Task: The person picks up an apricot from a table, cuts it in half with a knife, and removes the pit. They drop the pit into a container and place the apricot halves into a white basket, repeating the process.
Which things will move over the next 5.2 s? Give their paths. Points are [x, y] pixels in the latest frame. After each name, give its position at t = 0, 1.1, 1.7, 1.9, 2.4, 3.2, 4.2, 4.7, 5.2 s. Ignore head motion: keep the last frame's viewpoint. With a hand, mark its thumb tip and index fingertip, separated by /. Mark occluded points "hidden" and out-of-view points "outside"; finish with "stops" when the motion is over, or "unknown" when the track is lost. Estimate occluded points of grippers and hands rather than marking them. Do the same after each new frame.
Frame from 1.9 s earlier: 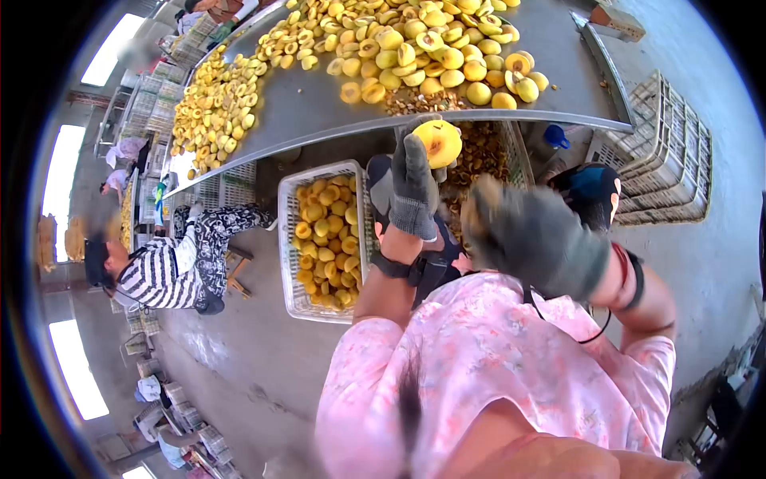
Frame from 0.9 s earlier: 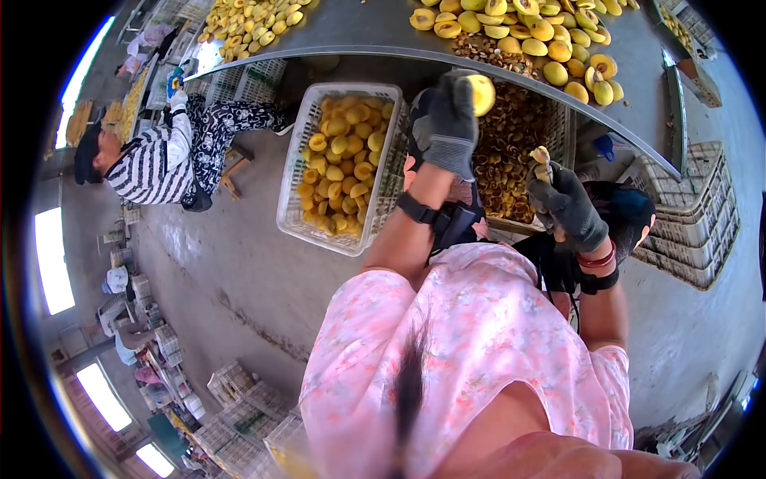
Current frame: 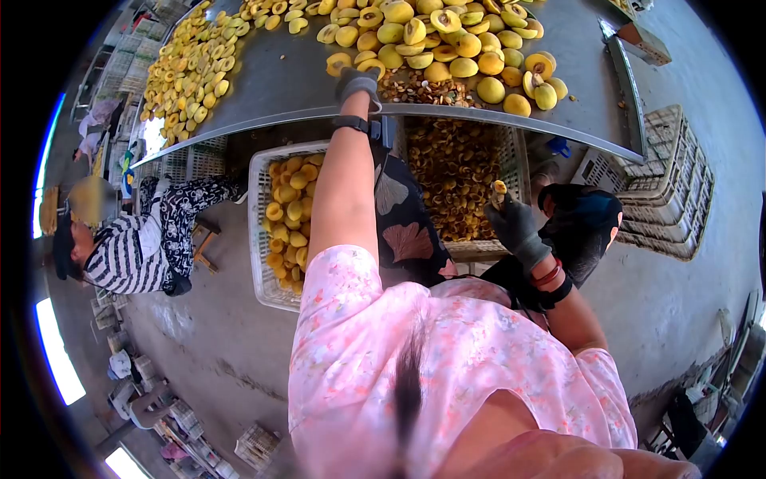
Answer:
small pitting knife: [498, 199] [497, 210] [486, 217] [485, 216] [485, 226] [483, 200] [523, 158] [524, 203] [510, 215]
yellow apricot half: [371, 67] [488, 199] [490, 203] [488, 203] [492, 204] hidden hidden hidden hidden
yellow apricot half: hidden hidden hidden hidden hidden hidden [489, 138] [483, 179] [503, 204]
left hand: [380, 68]/[353, 75] [482, 203]/[483, 179] [482, 204]/[484, 185] [482, 202]/[482, 184] [489, 202]/[490, 185] [343, 110]/[324, 105] [485, 161]/[472, 135] [496, 193]/[476, 152] [508, 224]/[500, 178]
right hand: [491, 208]/[493, 204] [486, 224]/[493, 210] [478, 234]/[475, 226] [476, 234]/[474, 219] [472, 245]/[469, 246] [476, 213]/[478, 212] [504, 166]/[504, 155] [508, 216]/[518, 197] [494, 227]/[500, 216]

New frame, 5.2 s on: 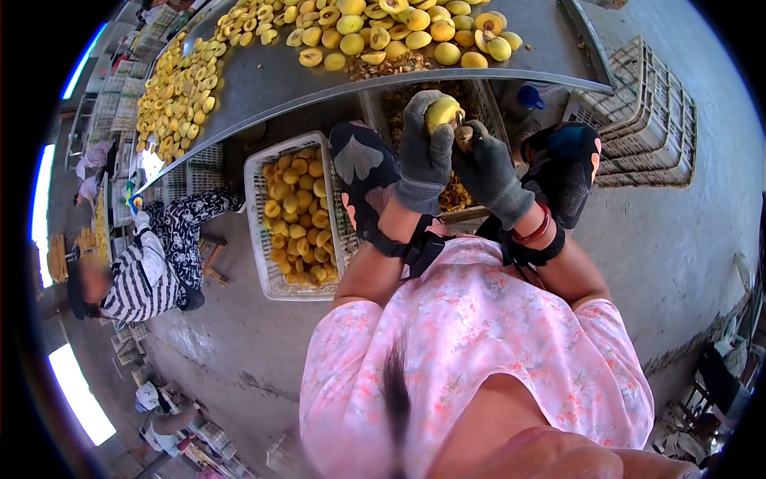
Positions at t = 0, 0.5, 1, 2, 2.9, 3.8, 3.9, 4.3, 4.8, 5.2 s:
small pitting knife: [463, 135] [462, 137] [461, 133] [452, 146] [446, 156] [435, 176] [436, 169] [442, 139] [456, 127] [463, 133]
yellow apricot half: [443, 115] [444, 114] [443, 112] [442, 122] [444, 133] [414, 134] [385, 132] hidden hidden hidden
apricot pit with flesh: hidden hidden hidden hidden hidden [432, 160] [434, 155] [441, 128] hidden hidden
left hand: [449, 129]/[437, 97] [452, 125]/[438, 96] [443, 125]/[435, 96] [441, 121]/[440, 105] [431, 128]/[449, 121] [372, 112]/[422, 117] [344, 119]/[389, 111] [275, 164]/[268, 164] [323, 70]/[312, 61] [336, 62]/[329, 51]
right hand: [450, 149]/[455, 139] [446, 149]/[450, 143] [445, 145]/[453, 132] [443, 162]/[440, 146] [436, 179]/[435, 180] [424, 195]/[420, 191] [428, 188]/[426, 183] [430, 140]/[431, 134] [447, 135]/[449, 125] [459, 147]/[459, 131]

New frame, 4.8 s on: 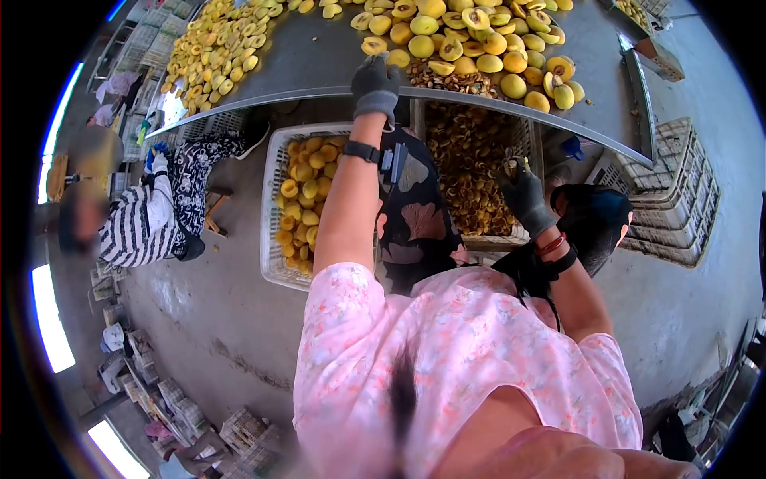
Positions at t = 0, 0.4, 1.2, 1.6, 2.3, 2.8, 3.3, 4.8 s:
small pitting knife: [512, 168] [516, 174] [511, 176] [499, 157] [494, 201] [498, 185] [507, 181] [515, 181]
yellow apricot half: [399, 59] [402, 58] [443, 89] [492, 135] [500, 166] hidden hidden hidden
yellow apricot half: [442, 67] [442, 67] [442, 67] [442, 67] [442, 67] [442, 67] [446, 63] [520, 160]
left hand: [394, 67]/[384, 54] [402, 60]/[397, 46] [421, 59]/[417, 56] [471, 119]/[490, 116] [479, 146]/[501, 147] [355, 88]/[332, 87] [459, 70]/[435, 57] [519, 161]/[520, 145]
right hand: [502, 173]/[506, 163] [509, 187]/[512, 171] [502, 186]/[508, 171] [491, 172]/[494, 161] [484, 214]/[483, 222] [492, 198]/[496, 192] [500, 195]/[507, 192] [507, 193]/[509, 182]

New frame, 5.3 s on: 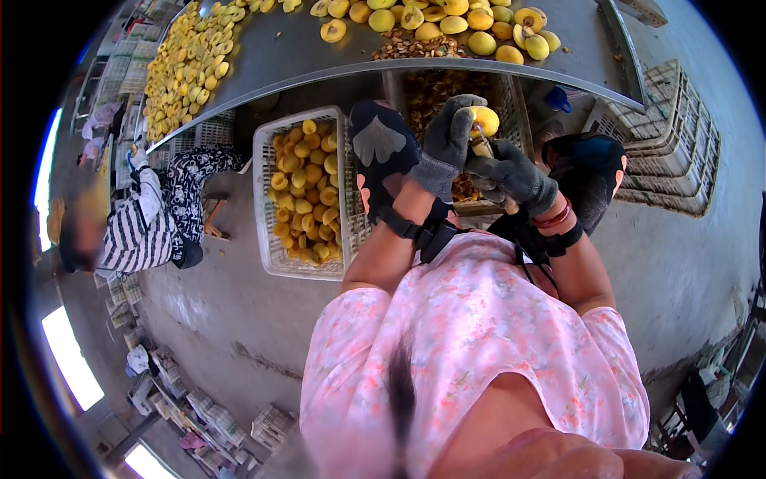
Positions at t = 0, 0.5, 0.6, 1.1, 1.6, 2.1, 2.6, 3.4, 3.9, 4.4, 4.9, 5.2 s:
small pitting knife: [481, 147] [469, 151] [474, 142] [477, 134] [482, 131] [487, 99] [496, 131] [498, 138] [485, 146] [481, 158] [473, 149] [489, 136]
yellow apricot half: [481, 121] [396, 95] [343, 97] hidden hidden hidden hidden hidden hidden hidden hidden hidden
yellow apricot half: [412, 18] [412, 18] [412, 18] [412, 18] [410, 23] [453, 77] [479, 105] [490, 116] [484, 118] [485, 129] [416, 105] [304, 127]
left hand: [468, 109]/[480, 105] [387, 88]/[401, 86] [347, 94]/[349, 88] [365, 40]/[351, 29] [412, 26]/[399, 8] [456, 73]/[453, 60] [485, 101]/[476, 85] [498, 126]/[488, 98] [490, 121]/[485, 101] [480, 125]/[492, 117] [385, 88]/[414, 84] [288, 120]/[290, 122]
right hand: [472, 164]/[468, 170] [461, 166]/[459, 157] [465, 153]/[469, 143] [471, 144]/[477, 139] [474, 141]/[480, 134] [476, 111]/[487, 101] [485, 151]/[478, 140] [483, 153]/[480, 145] [475, 157]/[474, 152] [469, 174]/[468, 175] [461, 169]/[462, 168] [477, 146]/[482, 144]

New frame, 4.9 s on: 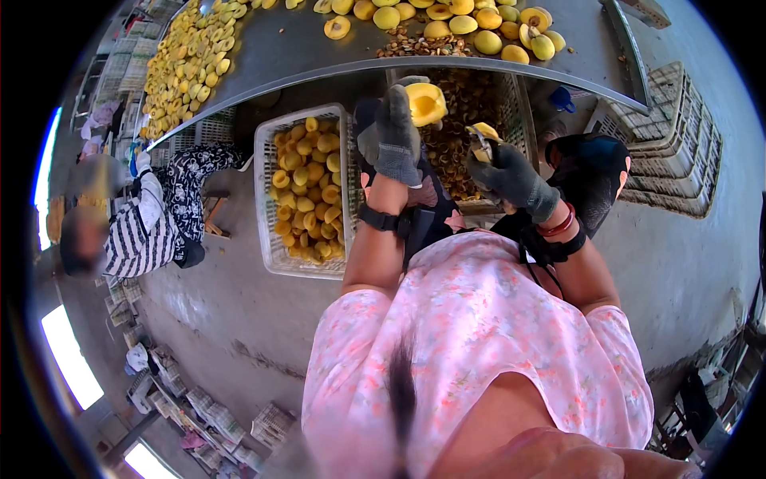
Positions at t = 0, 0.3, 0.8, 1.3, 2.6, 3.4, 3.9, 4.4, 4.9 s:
small pitting knife: [481, 150] [497, 136] [495, 142] [507, 136] [516, 136] [515, 136] [505, 141] [493, 152] [488, 154]
yellow apricot half: [425, 104] [306, 124] hidden hidden hidden hidden hidden hidden hidden
yellow apricot half: [387, 18] [387, 18] [387, 18] [389, 14] [504, 112] [505, 115] [501, 116] [489, 124] [481, 121]
left hand: [395, 87]/[423, 83] [293, 118]/[294, 120] [312, 84]/[306, 85] [404, 21]/[378, 5] [516, 127]/[499, 86] [516, 141]/[497, 87] [506, 136]/[499, 96] [497, 125]/[489, 104] [490, 121]/[481, 106]
right hand: [470, 169]/[470, 169] [485, 146]/[489, 144] [487, 149]/[492, 149] [498, 144]/[503, 143] [501, 147]/[497, 137] [494, 144]/[495, 128] [489, 157]/[485, 140] [478, 166]/[479, 163] [477, 173]/[472, 169]

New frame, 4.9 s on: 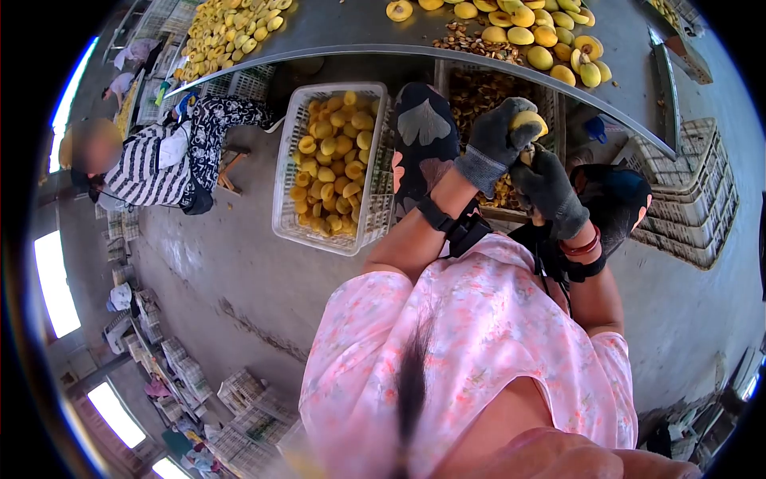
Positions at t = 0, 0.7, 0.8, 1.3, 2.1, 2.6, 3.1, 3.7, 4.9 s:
small pitting knife: [528, 156] [518, 161] [512, 153] [522, 137] [520, 132] [522, 126] [546, 138] [559, 141] [538, 144]
yellow apricot half: [400, 10] [400, 10] [400, 10] [400, 10] [423, 7] [502, 72] [552, 119] [561, 120] [542, 121]
left hand: [538, 124]/[531, 110] [523, 122]/[533, 126] [511, 102]/[524, 110] [358, 64]/[333, 63] [427, 17]/outside [487, 62]/[489, 51] [553, 141]/[534, 103] [559, 139]/[556, 94] [545, 125]/[526, 104]
right hand: [515, 171]/[510, 167] [515, 173]/[502, 172] [507, 170]/[498, 168] [509, 146]/[510, 150] [511, 142]/[513, 145] [508, 140]/[510, 137] [530, 151]/[529, 140] [543, 150]/[538, 139] [528, 156]/[533, 141]

